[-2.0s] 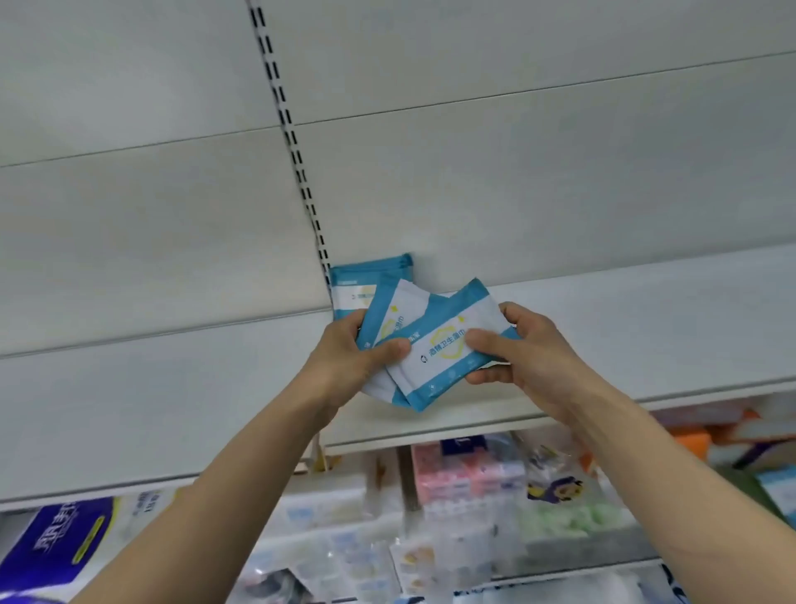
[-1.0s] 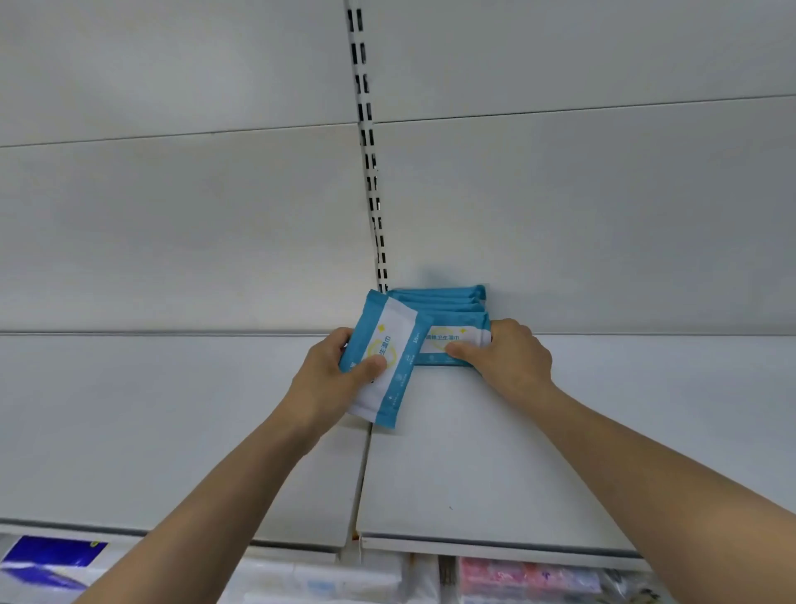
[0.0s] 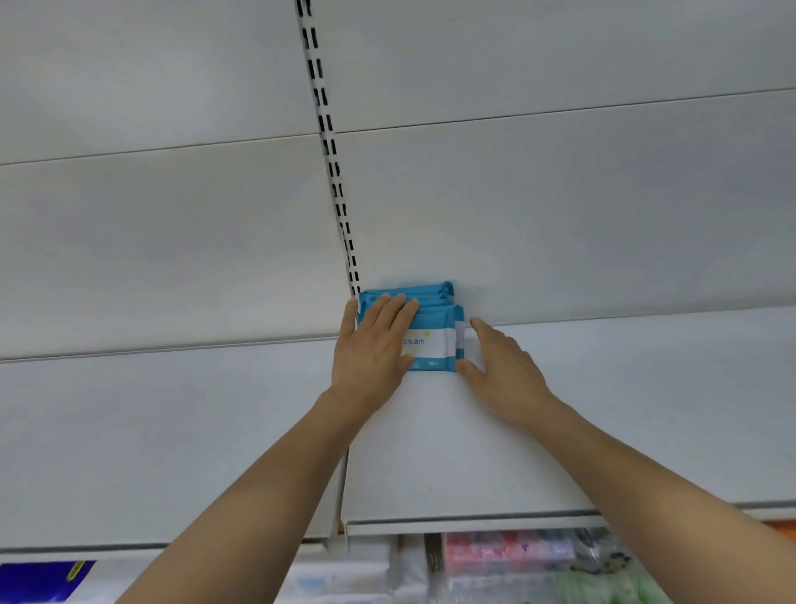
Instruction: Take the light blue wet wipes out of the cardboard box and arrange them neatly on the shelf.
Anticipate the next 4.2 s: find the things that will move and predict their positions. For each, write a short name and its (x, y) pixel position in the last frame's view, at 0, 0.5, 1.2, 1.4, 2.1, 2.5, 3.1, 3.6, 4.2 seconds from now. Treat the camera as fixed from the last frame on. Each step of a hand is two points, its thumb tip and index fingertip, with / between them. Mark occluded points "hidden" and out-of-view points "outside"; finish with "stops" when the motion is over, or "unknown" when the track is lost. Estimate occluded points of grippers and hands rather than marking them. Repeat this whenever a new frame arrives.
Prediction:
light blue wet wipes pack: hidden hidden outside outside outside outside outside (482, 415) (419, 351)
light blue wet wipes pack: hidden hidden outside outside outside outside (693, 558) (346, 456) (341, 397)
left hand: (413, 347)/(410, 291) (591, 520)/(575, 449) outside outside outside outside (657, 523)/(643, 502) (349, 432)/(353, 421) (328, 370)/(350, 370)
right hand: (459, 356)/(471, 318) (664, 496)/(649, 459) outside outside outside outside (755, 560)/(717, 565) (482, 409)/(492, 401) (406, 340)/(413, 318)

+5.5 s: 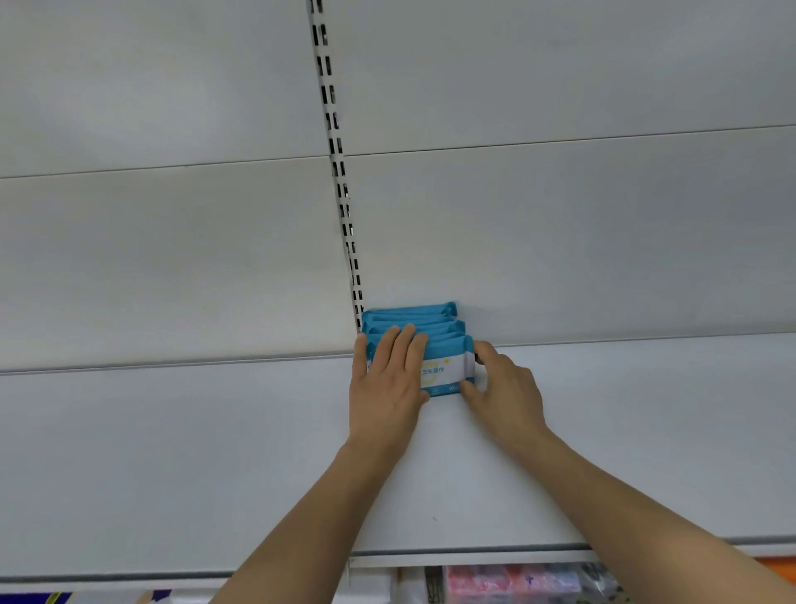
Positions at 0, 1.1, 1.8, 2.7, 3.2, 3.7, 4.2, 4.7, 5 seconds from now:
light blue wet wipes pack: outside outside outside outside outside (638, 473) (468, 406) (424, 379) (432, 378)
light blue wet wipes pack: hidden hidden outside outside outside (499, 511) (378, 446) (362, 407) (413, 431)
left hand: (418, 405)/(413, 343) outside outside outside outside (481, 480)/(482, 459) (361, 402)/(377, 399) (349, 400)/(337, 362) (394, 410)/(385, 394)
right hand: (463, 379)/(469, 355) outside outside outside outside (659, 486)/(667, 460) (473, 409)/(473, 393) (432, 387)/(443, 373) (460, 392)/(470, 390)

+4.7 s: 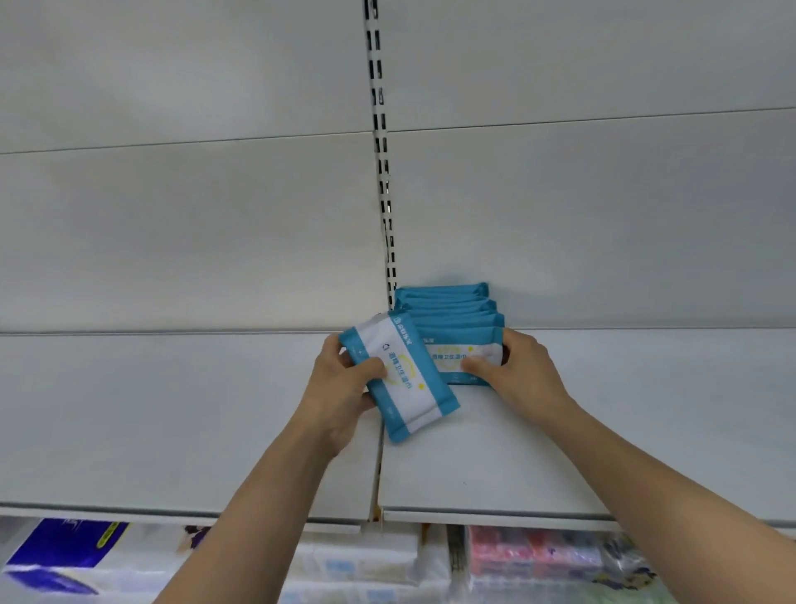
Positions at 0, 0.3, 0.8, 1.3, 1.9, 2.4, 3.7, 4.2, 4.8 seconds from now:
light blue wet wipes pack: (455, 355) (463, 355) (464, 335) hidden hidden hidden hidden hidden hidden
light blue wet wipes pack: (398, 375) (447, 399) (447, 372) (453, 363) stops
left hand: (385, 369)/(373, 333) (428, 380)/(420, 365) (419, 369)/(396, 360) (432, 388)/(441, 326) (564, 444)/(539, 369) outside outside outside outside
right hand: (463, 362)/(474, 350) (490, 369)/(500, 368) (470, 384)/(468, 360) (486, 361)/(502, 327) (629, 458)/(638, 404) outside outside outside outside

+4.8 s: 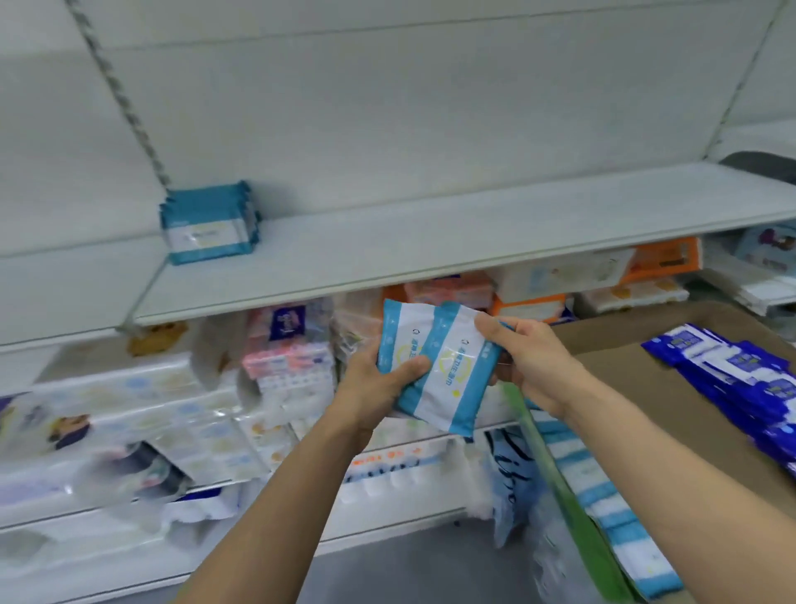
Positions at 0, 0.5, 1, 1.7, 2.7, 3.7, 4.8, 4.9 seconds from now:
light blue wet wipes pack: (454, 367) (243, 264) (213, 247) (177, 229) hidden hidden hidden hidden
light blue wet wipes pack: (405, 345) (138, 262) (92, 241) (111, 226) (173, 227) (176, 231) hidden hidden
left hand: (426, 363)/(421, 351) (184, 269)/(187, 257) (101, 234)/(137, 241) (123, 234)/(133, 231) (202, 270)/(191, 216) (313, 286)/(310, 250) (595, 402)/(588, 381) (598, 407)/(590, 380)
right hand: (472, 321)/(469, 340) (241, 266)/(247, 258) (211, 239)/(207, 236) (172, 218)/(183, 227) (232, 242)/(237, 209) (355, 300)/(364, 288) (594, 459)/(619, 439) (592, 459)/(620, 443)

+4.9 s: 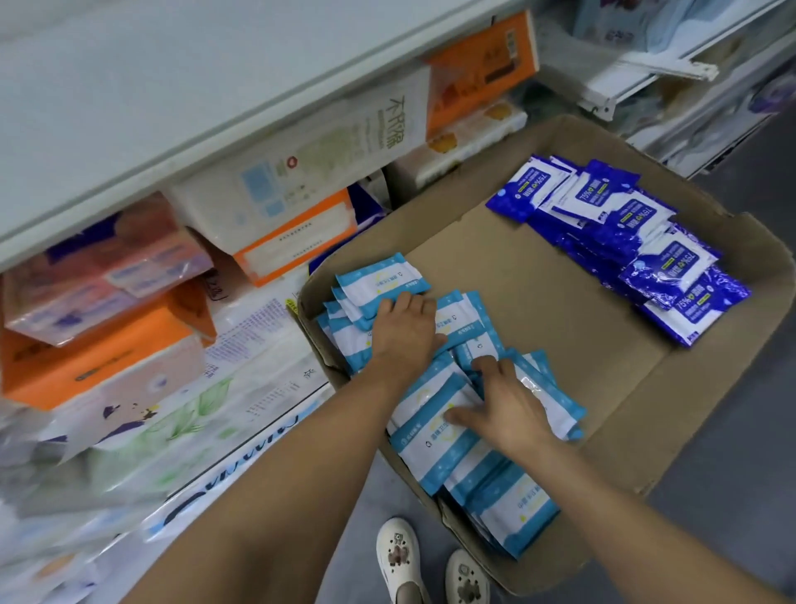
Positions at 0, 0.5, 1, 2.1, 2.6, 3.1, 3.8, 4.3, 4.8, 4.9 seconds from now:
light blue wet wipes pack: (438, 435) (445, 431) (424, 416) outside outside outside hidden hidden hidden hidden
light blue wet wipes pack: (448, 320) (425, 335) (303, 421) hidden hidden hidden outside outside outside outside
left hand: (445, 329)/(431, 292) (427, 344)/(424, 339) (297, 415)/(295, 396) unknown
right hand: (445, 413)/(475, 370) (456, 426)/(459, 412) (429, 374)/(430, 377) outside outside outside outside outside outside outside

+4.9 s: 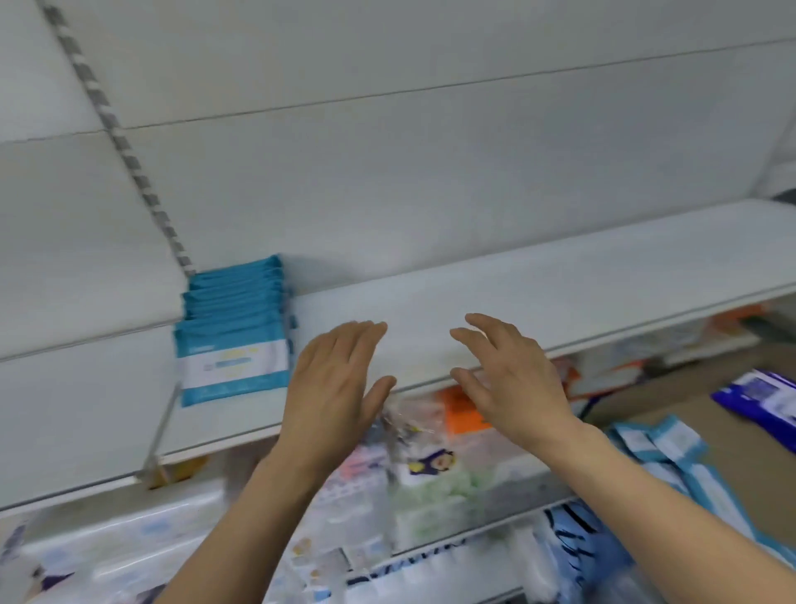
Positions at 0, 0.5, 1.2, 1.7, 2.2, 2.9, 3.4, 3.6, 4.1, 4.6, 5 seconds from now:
light blue wet wipes pack: hidden (757, 555) (703, 548) outside outside (591, 229) (374, 240) (354, 237) (349, 201) stops
light blue wet wipes pack: hidden (702, 480) (649, 480) (690, 474) (692, 420) (442, 296) (289, 240) (287, 239) (303, 235) (372, 266) (371, 270)
left hand: (390, 374)/(380, 328) (712, 519)/(693, 475) (659, 497)/(623, 452) (692, 476)/(677, 467) (714, 420)/(686, 417) (435, 283)/(431, 288) (274, 231)/(282, 236) (267, 230)/(280, 235) (286, 228)/(290, 227) (340, 256)/(317, 210) (347, 289)/(346, 241)
right hand: (457, 375)/(455, 344) (786, 525)/(769, 500) (708, 560)/(716, 545) (774, 498)/(768, 494) (750, 410)/(746, 428) (534, 258)/(535, 253) (396, 266)/(390, 257) (382, 264)/(379, 258) (381, 234)/(391, 237) (379, 258)/(375, 253) (382, 274)/(393, 241)

